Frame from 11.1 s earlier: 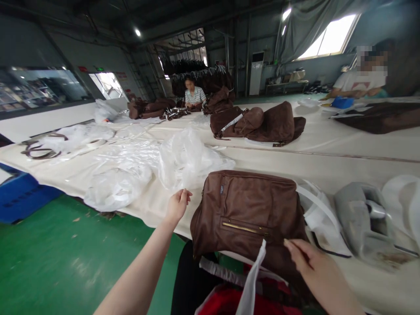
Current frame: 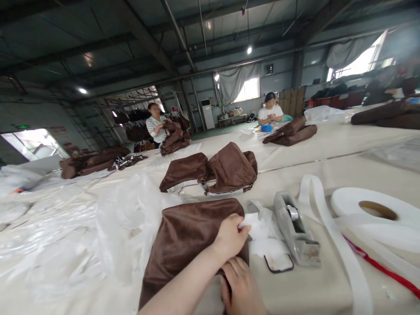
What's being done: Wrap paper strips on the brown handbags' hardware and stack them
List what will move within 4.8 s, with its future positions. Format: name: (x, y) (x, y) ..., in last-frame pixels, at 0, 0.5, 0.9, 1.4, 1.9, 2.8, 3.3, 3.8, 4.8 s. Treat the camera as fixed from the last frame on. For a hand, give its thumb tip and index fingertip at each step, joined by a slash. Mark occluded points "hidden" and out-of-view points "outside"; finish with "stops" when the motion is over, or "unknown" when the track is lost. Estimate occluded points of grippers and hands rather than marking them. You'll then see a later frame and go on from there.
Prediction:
brown leather handbag: (194, 243) (190, 238) (194, 238) (205, 236) (201, 248) (209, 243) (210, 243) (207, 243) (207, 245)
small white paper piece: (247, 221) (267, 218) (258, 213) (209, 242) (216, 267) (201, 264) (208, 276) (202, 270) (211, 276)
left hand: (247, 227)/(246, 233) (268, 223)/(265, 226) (261, 217)/(254, 204) (211, 247)/(209, 247) (220, 271)/(222, 277) (200, 271)/(204, 276) (208, 278)/(212, 278) (204, 272)/(206, 271) (206, 271)/(213, 280)
right hand: (227, 281)/(218, 267) (221, 274)/(216, 264) (225, 277)/(218, 267) (228, 282)/(219, 268) (238, 273)/(228, 267) (224, 295)/(219, 299) (233, 259)/(235, 260) (216, 262)/(218, 269) (217, 277)/(218, 284)

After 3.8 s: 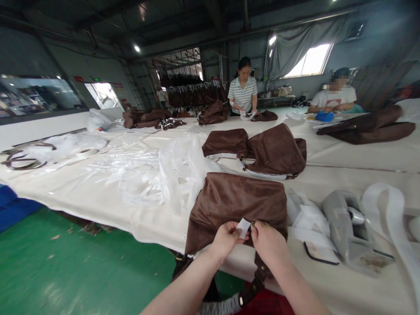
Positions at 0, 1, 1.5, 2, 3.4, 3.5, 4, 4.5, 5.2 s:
brown leather handbag: (239, 210) (241, 211) (242, 210) (245, 218) stops
small white paper piece: (243, 227) (252, 235) (253, 230) (243, 257) (240, 250) (240, 248) (240, 248) (242, 252) (238, 255)
left hand: (246, 229)/(246, 230) (248, 229)/(252, 238) (255, 228)/(256, 236) (251, 248)/(247, 254) (236, 255)/(244, 262) (236, 254)/(243, 258) (238, 251)/(243, 255) (237, 263)/(242, 250) (231, 247)/(238, 255)
right hand: (255, 227)/(255, 232) (257, 238)/(257, 243) (258, 242)/(254, 237) (255, 252)/(252, 270) (242, 250)/(242, 267) stops

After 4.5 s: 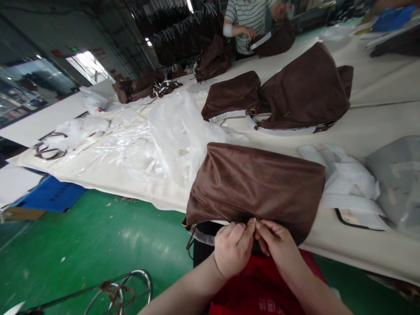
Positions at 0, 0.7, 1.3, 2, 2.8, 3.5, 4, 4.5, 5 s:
brown leather handbag: (257, 189) (258, 187) (243, 195) (242, 194) (257, 194) (255, 188) (257, 190) stops
clear tape piece: hidden hidden hidden outside (336, 220) (257, 227) hidden hidden hidden
left hand: (249, 233)/(255, 220) (242, 218)/(250, 224) (250, 222)/(251, 230) (257, 220)/(250, 226) (247, 227)/(251, 220) (248, 231)/(253, 225) (253, 231)/(258, 231) (250, 232)/(257, 228) (250, 233)/(251, 234)
right hand: (254, 221)/(256, 237) (256, 220)/(256, 237) (323, 229)/(310, 230) outside unknown

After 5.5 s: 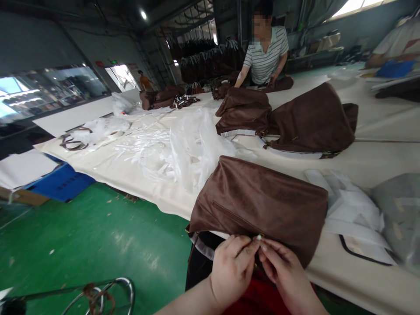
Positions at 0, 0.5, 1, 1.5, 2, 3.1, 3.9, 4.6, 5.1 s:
small white paper piece: (259, 238) (258, 241) (270, 244) (280, 239) (281, 233) hidden hidden hidden hidden
left hand: (251, 251)/(262, 241) (254, 246)/(252, 243) (272, 236)/(264, 232) (274, 234)/(268, 231) (277, 233)/(269, 226) (277, 217)/(279, 212) (253, 242)/(255, 191) unknown
right hand: (262, 243)/(258, 249) (266, 239)/(262, 258) (272, 252)/(267, 246) (283, 243)/(280, 240) (282, 237)/(287, 241) (284, 241)/(284, 245) (278, 236)/(264, 227) (275, 222)/(270, 229) (285, 227)/(278, 232)

